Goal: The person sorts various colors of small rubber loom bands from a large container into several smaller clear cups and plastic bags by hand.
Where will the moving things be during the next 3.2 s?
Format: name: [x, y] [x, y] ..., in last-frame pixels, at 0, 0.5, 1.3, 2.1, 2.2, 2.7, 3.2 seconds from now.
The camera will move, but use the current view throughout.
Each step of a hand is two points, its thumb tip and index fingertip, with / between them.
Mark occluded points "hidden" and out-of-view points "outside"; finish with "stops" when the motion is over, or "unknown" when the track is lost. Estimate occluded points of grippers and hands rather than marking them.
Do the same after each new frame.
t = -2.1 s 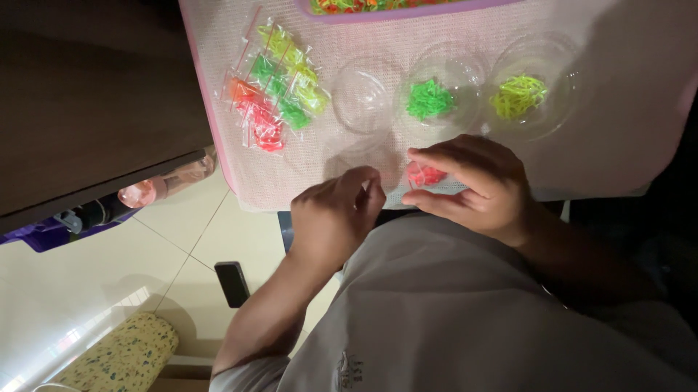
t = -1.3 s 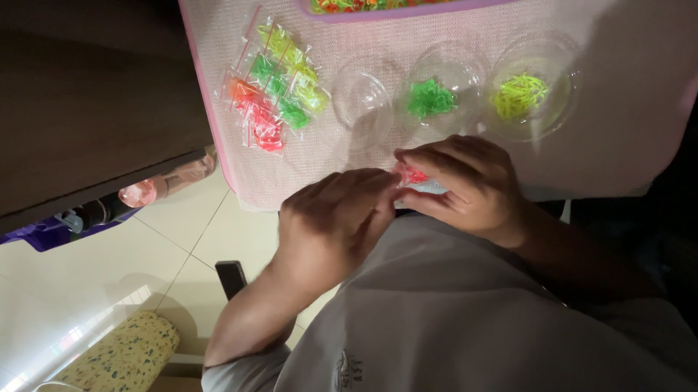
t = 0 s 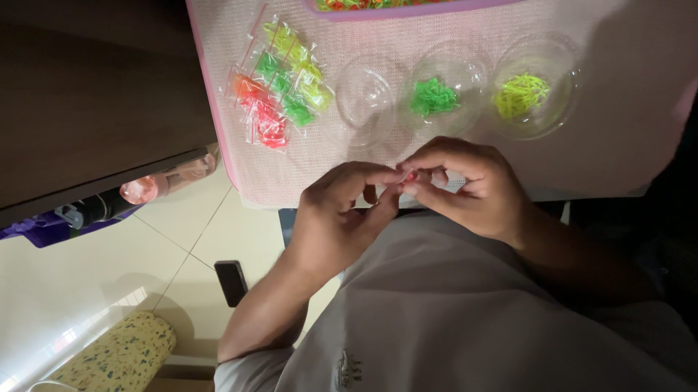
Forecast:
small zip bag of red-pink loom bands: [409, 180] [409, 186] [411, 188] [390, 208] [378, 210] [276, 148] [276, 149]
left hand: [398, 183]/[402, 171] [407, 189]/[405, 170] [404, 179]/[405, 172] [378, 202]/[382, 200] [365, 201]/[370, 201] [256, 153]/[255, 153] [262, 140]/[254, 140]
right hand: [410, 186]/[407, 171] [414, 170]/[410, 172] [416, 178]/[410, 175] [400, 189]/[390, 190] [396, 191]/[386, 195] [408, 200]/[396, 200] [422, 185]/[413, 187]

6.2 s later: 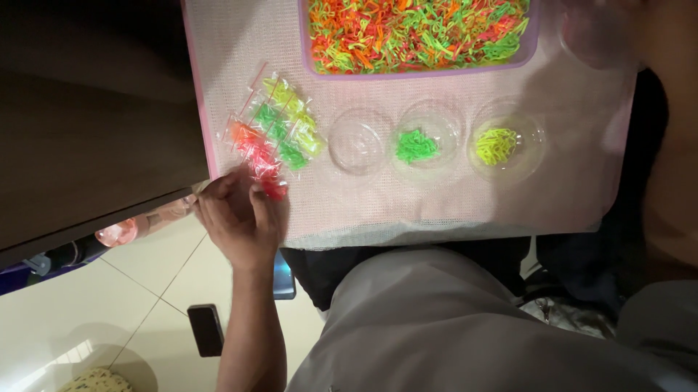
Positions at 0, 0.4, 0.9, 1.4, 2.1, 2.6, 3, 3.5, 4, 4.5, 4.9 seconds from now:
empty clear zip bag: hidden hidden [555, 100] [440, 187] [429, 192] [413, 203] [406, 206] [419, 203] [407, 206] stops
left hand: [256, 186]/[235, 179] [242, 192]/[230, 193] [274, 215]/[276, 227] [449, 222]/[445, 209] [433, 208]/[435, 197] [413, 199]/[415, 199] [399, 202]/[405, 201] [419, 206]/[416, 204] [400, 201]/[403, 203] [407, 201]/[412, 203] [404, 195]/[406, 206]

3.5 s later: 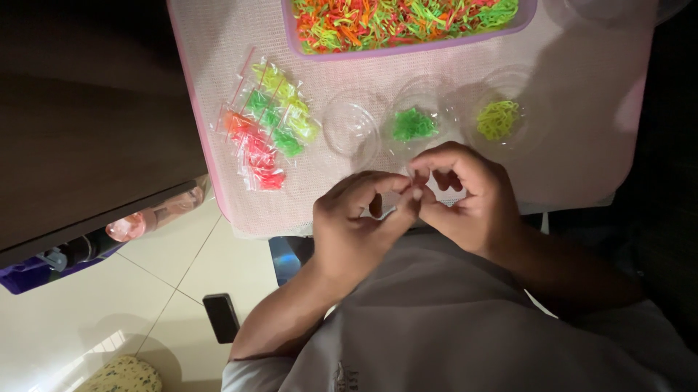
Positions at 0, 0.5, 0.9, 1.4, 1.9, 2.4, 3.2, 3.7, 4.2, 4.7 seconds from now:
empty clear zip bag: [414, 183] [401, 187] [408, 182] [406, 184] [413, 179] [409, 185] [400, 186] [400, 183] [408, 190] [411, 189]
left hand: [413, 186]/[409, 184] [394, 183]/[396, 184] [401, 182]/[406, 184] [397, 176]/[399, 187] [403, 178]/[404, 188] [398, 180]/[404, 189] [393, 181]/[398, 181] [391, 178]/[397, 176] [400, 180]/[405, 182] [401, 184]/[407, 185]
right hand: [420, 186]/[413, 167] [407, 187]/[400, 173] [420, 191]/[411, 178] [413, 182]/[406, 174] [416, 182]/[413, 184] [422, 184]/[416, 183] [415, 186]/[403, 176] [412, 180]/[397, 174] [419, 175]/[410, 177] [423, 177]/[423, 189]

